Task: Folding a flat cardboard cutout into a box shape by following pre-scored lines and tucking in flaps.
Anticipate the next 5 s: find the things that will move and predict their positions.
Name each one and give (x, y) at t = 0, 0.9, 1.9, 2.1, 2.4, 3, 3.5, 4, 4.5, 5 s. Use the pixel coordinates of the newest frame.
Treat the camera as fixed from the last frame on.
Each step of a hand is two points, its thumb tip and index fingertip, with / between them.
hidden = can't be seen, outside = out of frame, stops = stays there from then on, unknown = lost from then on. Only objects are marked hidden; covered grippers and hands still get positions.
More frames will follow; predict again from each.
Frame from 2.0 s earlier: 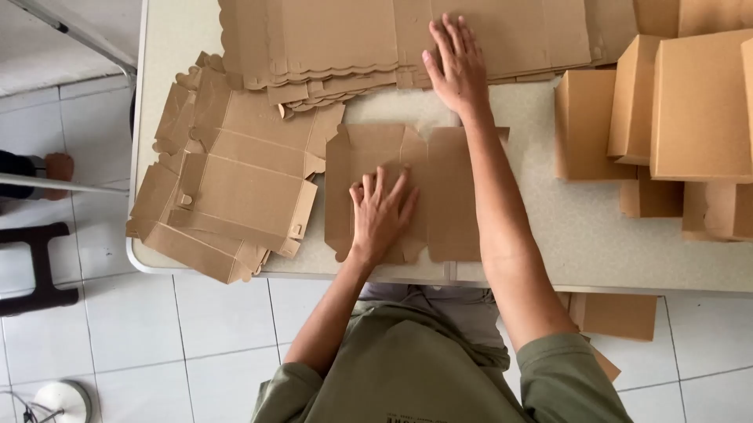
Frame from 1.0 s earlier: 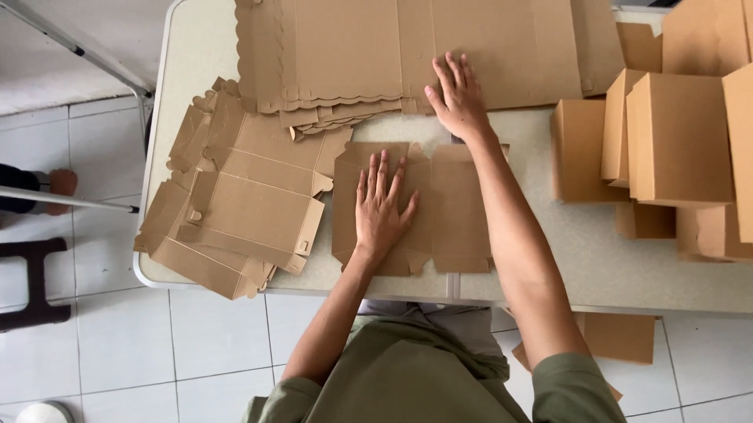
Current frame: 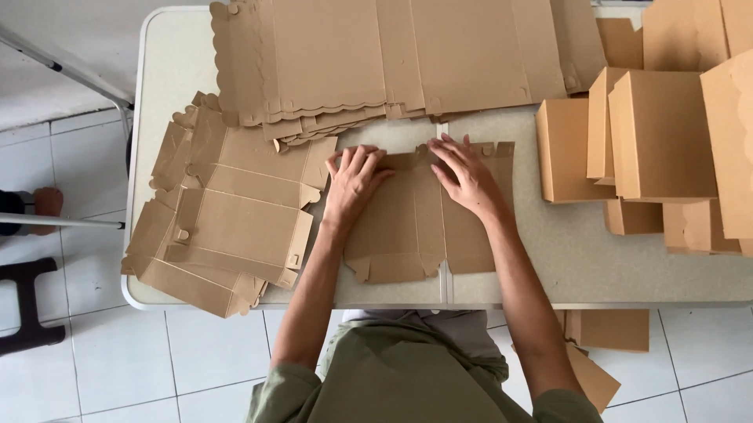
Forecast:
small brown cardboard box cutout: (428, 211) (426, 216) (435, 217) (436, 217) (436, 216) (436, 210) (438, 195) (445, 193) (444, 191) (428, 189)
left hand: (393, 175)/(383, 155) (405, 217)/(392, 177) (382, 212)/(364, 144) (377, 209)/(364, 169) (381, 204)/(367, 177) (402, 260)/(397, 230) (408, 277)/(399, 222) (388, 254)/(383, 255) (368, 242)/(377, 241) (368, 259)/(366, 254)
right hand: (433, 168)/(427, 147) (429, 185)/(427, 171) (434, 182)/(434, 168) (435, 182)/(437, 156) (436, 182)/(436, 161) (437, 177)/(430, 167) (428, 275)/(422, 238) (428, 241)/(435, 231) (421, 226)/(435, 205) (430, 251)/(428, 221)

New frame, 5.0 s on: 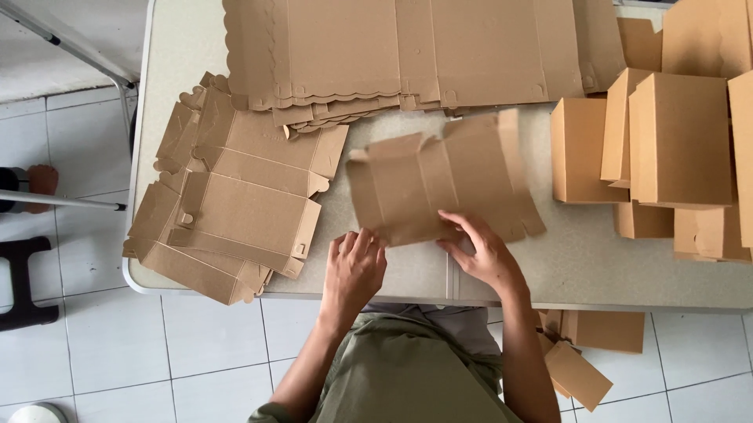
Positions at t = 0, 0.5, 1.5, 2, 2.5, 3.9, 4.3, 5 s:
left hand: (378, 250)/(376, 245) (440, 267)/(433, 241) (375, 235)/(382, 232) (426, 250)/(425, 211) (429, 252)/(430, 213) (388, 222)/(359, 188) (392, 224)/(378, 208) (425, 257)/(414, 255)
right hand: (441, 245)/(441, 215) (429, 233)/(431, 205) (425, 229)/(428, 209) (442, 263)/(441, 221) (443, 226)/(444, 210) (453, 227)/(470, 194) (454, 228)/(470, 195) (491, 244)/(484, 239)

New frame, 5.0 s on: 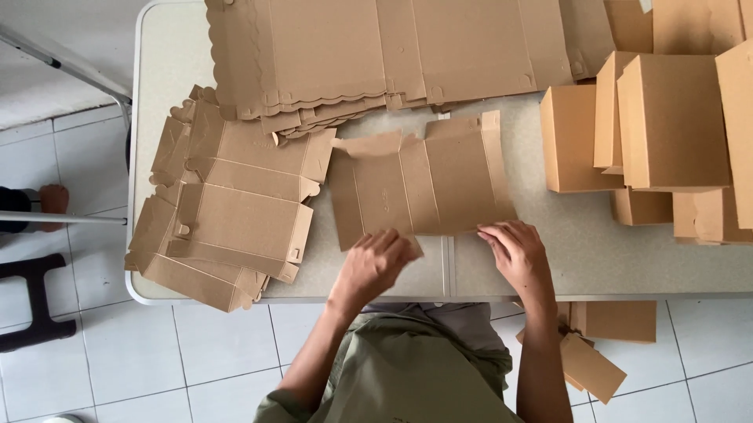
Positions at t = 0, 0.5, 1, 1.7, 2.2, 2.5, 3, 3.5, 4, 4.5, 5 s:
small brown cardboard box cutout: (422, 184) (427, 180) (417, 222) (413, 223) (415, 225) (417, 225) (421, 225) stops
left hand: (417, 254)/(406, 252) (427, 239)/(416, 213) (431, 245)/(426, 204) (439, 248)/(434, 206) (386, 212)/(355, 173) (382, 219)/(364, 181) (405, 211)/(389, 173) (440, 224)/(419, 182) (350, 166)/(338, 144) (421, 176)/(397, 140) (426, 179)/(398, 141)
right hand: (484, 238)/(477, 233) (485, 224)/(490, 220) (481, 211)/(478, 187) (450, 211)/(455, 173) (429, 213)/(454, 173) (426, 214)/(452, 174) (426, 214)/(453, 173) (425, 214)/(451, 172) (515, 163)/(514, 136) (440, 174)/(460, 137) (427, 180)/(455, 138)

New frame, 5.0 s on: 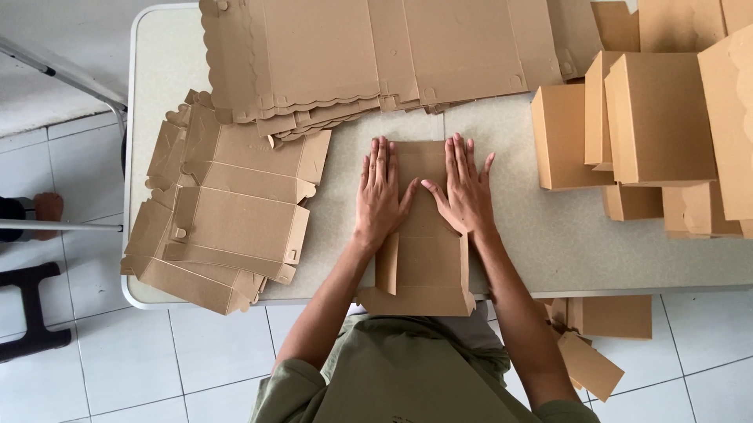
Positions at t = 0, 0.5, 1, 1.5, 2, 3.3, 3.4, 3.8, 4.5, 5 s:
small brown cardboard box cutout: (420, 226) (420, 227) (421, 228) (436, 222) (415, 176) (427, 136) (426, 137) (408, 132) (396, 123) (400, 126)
left hand: (420, 181)/(392, 144) (421, 183)/(394, 145) (406, 163)/(385, 131) (387, 205)/(362, 175) (362, 187)/(367, 182) (383, 203)/(380, 193) (373, 198)/(386, 191) (362, 189)/(370, 190) (358, 190)/(370, 194) (369, 198)/(382, 204)
right hand: (421, 181)/(448, 140) (421, 181)/(448, 142) (452, 174)/(463, 134) (500, 164)/(506, 128) (503, 166)/(485, 145) (475, 165)/(464, 155) (472, 170)/(462, 159) (467, 175)/(447, 158) (445, 191)/(439, 170) (449, 188)/(443, 176)

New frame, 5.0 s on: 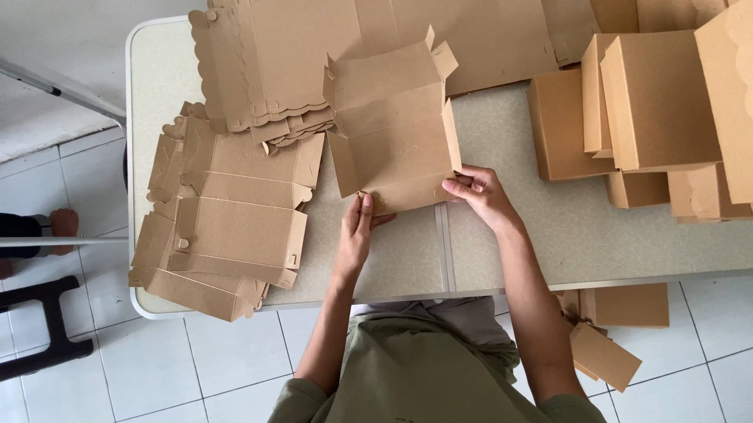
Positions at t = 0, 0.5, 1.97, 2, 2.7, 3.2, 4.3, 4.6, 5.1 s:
small brown cardboard box cutout: (392, 123) (388, 123) (404, 149) (403, 149) (416, 144) (422, 151) (427, 146) (422, 168) (433, 182)
left hand: (365, 197)/(379, 203) (394, 208)/(401, 222) (437, 207)/(442, 198) (441, 207)/(450, 195) (383, 233)/(383, 203) (381, 227)/(367, 224) (410, 238)/(414, 202) (403, 263)/(396, 219) (388, 259)/(384, 244)
right hand: (445, 183)/(440, 172) (452, 173)/(445, 153) (456, 198)/(446, 144) (448, 193)/(448, 140) (482, 144)/(512, 114) (453, 251)/(450, 209) (433, 244)/(428, 208) (447, 264)/(444, 224) (482, 242)/(487, 236)

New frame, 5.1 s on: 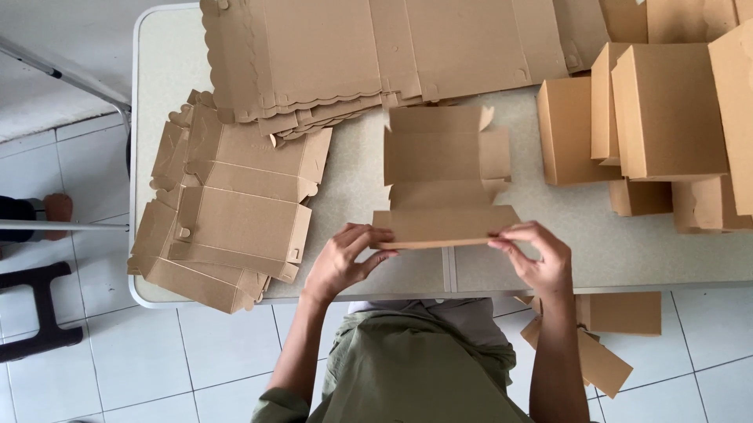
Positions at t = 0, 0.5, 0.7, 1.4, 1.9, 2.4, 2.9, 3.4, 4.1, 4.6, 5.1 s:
small brown cardboard box cutout: (445, 182) (446, 180) (446, 173) (438, 173) (437, 172) (440, 181) (437, 207) (433, 198) (440, 198) (447, 165) (438, 164)
left hand: (396, 257)/(393, 241) (395, 247)/(392, 203) (389, 223)/(381, 208) (400, 206)/(406, 185) (416, 208)/(411, 176) (442, 255)/(432, 225) (450, 262)/(452, 251) (442, 259)/(429, 202) (435, 274)/(405, 207) (437, 256)/(400, 217) (394, 251)/(392, 234)
right hand: (491, 244)/(496, 238) (480, 234)/(480, 205) (484, 217)/(486, 198) (476, 197)/(473, 166) (427, 214)/(436, 174) (468, 207)/(462, 177) (436, 223)/(442, 184) (423, 246)/(428, 206) (508, 201)/(492, 183) (436, 253)/(443, 212) (457, 257)/(456, 235)

